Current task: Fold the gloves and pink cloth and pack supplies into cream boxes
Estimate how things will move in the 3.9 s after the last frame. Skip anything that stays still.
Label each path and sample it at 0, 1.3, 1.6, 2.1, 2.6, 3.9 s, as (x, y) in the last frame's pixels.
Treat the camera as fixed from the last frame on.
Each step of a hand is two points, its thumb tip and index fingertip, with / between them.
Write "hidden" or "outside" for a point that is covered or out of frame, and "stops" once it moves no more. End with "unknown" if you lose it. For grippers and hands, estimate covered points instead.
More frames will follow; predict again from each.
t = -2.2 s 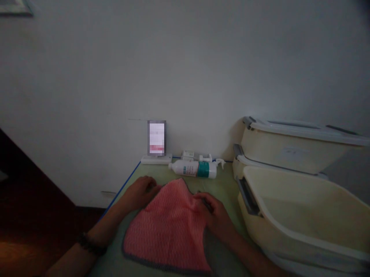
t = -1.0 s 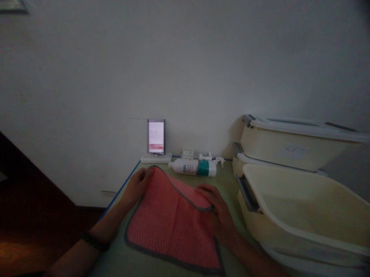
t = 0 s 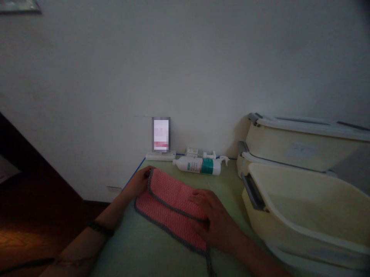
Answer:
pink cloth with gray trim: (175, 206) (185, 227) (188, 227) (190, 240) (195, 234) (196, 236)
left hand: (157, 179)/(159, 175) (171, 184)/(174, 181) (176, 182)/(176, 181) (185, 194)/(183, 192) (180, 191)/(177, 187) (176, 196)/(181, 195)
right hand: (194, 224)/(188, 205) (198, 206)/(194, 207) (197, 217)/(192, 199) (192, 207)/(190, 204) (201, 195)/(202, 188) (202, 192)/(202, 195)

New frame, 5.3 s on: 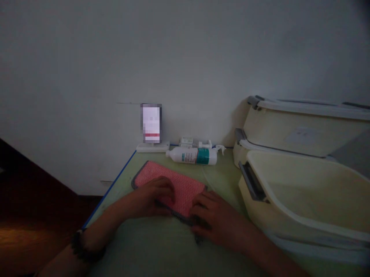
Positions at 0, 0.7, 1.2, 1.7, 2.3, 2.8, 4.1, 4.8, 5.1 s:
pink cloth with gray trim: (173, 189) (173, 185) (174, 186) (175, 188) (176, 190) (178, 189) (169, 203) (174, 226) (178, 225)
left hand: (171, 217)/(175, 208) (174, 208)/(177, 208) (174, 209)/(176, 211) (176, 208)/(179, 208) (171, 195)/(175, 177) (169, 193)/(164, 172) (166, 189)/(171, 187) (170, 193)/(175, 185) (170, 202)/(173, 181)
right hand: (194, 231)/(191, 221) (197, 209)/(195, 211) (196, 223)/(197, 219) (202, 216)/(200, 215) (188, 215)/(189, 190) (192, 203)/(197, 182) (195, 197)/(194, 193) (191, 208)/(191, 187) (195, 197)/(195, 180)

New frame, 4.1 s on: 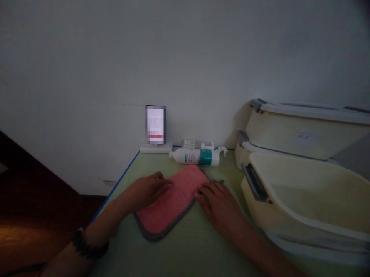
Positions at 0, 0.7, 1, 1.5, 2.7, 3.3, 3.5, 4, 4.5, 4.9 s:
pink cloth with gray trim: (172, 202) (178, 224) (181, 223) (182, 223) (181, 224) (179, 222) (179, 222) (182, 222) (182, 222) (182, 225)
left hand: (170, 188)/(174, 187) (173, 193)/(178, 184) (173, 200)/(176, 180) (177, 207)/(179, 179) (172, 182)/(175, 173) (174, 173)/(174, 170) (174, 176)/(173, 166) (176, 176)/(175, 169) (176, 180)/(176, 173) (176, 178)/(175, 177)
right hand: (198, 196)/(197, 193) (194, 207)/(194, 187) (198, 196)/(198, 180) (196, 198)/(198, 182) (198, 194)/(197, 179) (196, 183)/(196, 176) (198, 181)/(201, 168) (202, 182)/(204, 163) (202, 182)/(205, 165) (199, 186)/(201, 168)

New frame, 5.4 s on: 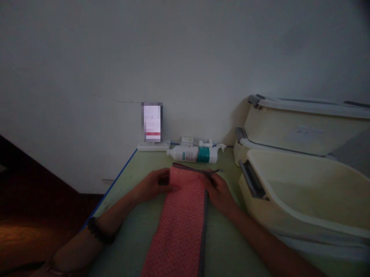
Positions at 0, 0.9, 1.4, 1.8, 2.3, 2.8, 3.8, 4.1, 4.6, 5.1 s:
pink cloth with gray trim: (183, 218) (176, 214) (173, 215) (173, 215) (170, 217) (171, 218) (177, 200) (179, 200) (183, 188) (183, 187)
left hand: (177, 190)/(179, 177) (169, 187)/(171, 185) (165, 188)/(168, 185) (164, 185)/(167, 181) (164, 181)/(168, 182) (168, 189)/(172, 188) (160, 198)/(171, 176) (162, 224)/(161, 213) (166, 206)/(167, 202) (168, 203)/(166, 203)
right hand: (201, 176)/(198, 181) (194, 197)/(188, 186) (193, 198)/(184, 194) (182, 230)/(174, 217) (175, 247)/(165, 236) (178, 239)/(166, 229) (195, 214)/(179, 208) (194, 230)/(179, 211) (195, 210)/(187, 200) (190, 208)/(184, 202)

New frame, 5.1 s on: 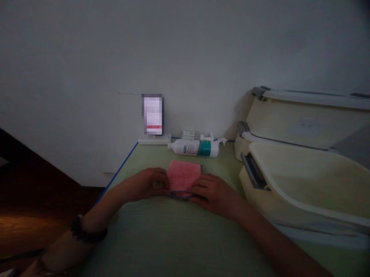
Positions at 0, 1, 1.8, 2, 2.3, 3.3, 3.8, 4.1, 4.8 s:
pink cloth with gray trim: (185, 179) (185, 180) (185, 179) (185, 180) (185, 179) (185, 179) (182, 181) (188, 173) (173, 193)
left hand: (170, 194)/(168, 194) (178, 198)/(179, 197) (175, 196)/(180, 198) (176, 194)/(178, 196) (176, 191)/(177, 192) (172, 184)/(175, 186) (163, 163)/(168, 163) (169, 173)/(179, 167) (171, 184)/(171, 184)
right hand: (192, 199)/(186, 193) (192, 200)/(187, 197) (193, 202)/(190, 199) (193, 201)/(188, 197) (194, 197)/(188, 194) (192, 195)/(190, 188) (199, 182)/(196, 178) (215, 164)/(212, 161) (207, 173)/(201, 164)

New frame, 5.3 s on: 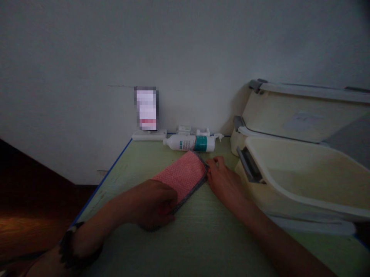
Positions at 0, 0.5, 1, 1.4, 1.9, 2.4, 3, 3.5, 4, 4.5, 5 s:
pink cloth with gray trim: (173, 183) (174, 182) (169, 177) (168, 176) (168, 176) (168, 177) (166, 178) (169, 177) (167, 177) (163, 194) (171, 206)
left hand: (170, 216)/(169, 213) (164, 213)/(164, 207) (144, 196)/(148, 197) (144, 205)/(150, 202) (138, 200)/(148, 203) (139, 191)/(145, 197) (146, 196)/(142, 199) (173, 188)/(178, 170) (173, 194)/(173, 172) (186, 165)/(194, 168) (183, 179)/(179, 166)
right hand: (213, 171)/(208, 167) (208, 178)/(212, 181) (191, 186)/(188, 185) (192, 185)/(187, 185) (192, 185)/(187, 184) (190, 182)/(187, 182) (186, 190)/(185, 189) (185, 187)/(188, 168) (193, 175)/(197, 161) (196, 176)/(186, 169) (192, 173)/(185, 164)

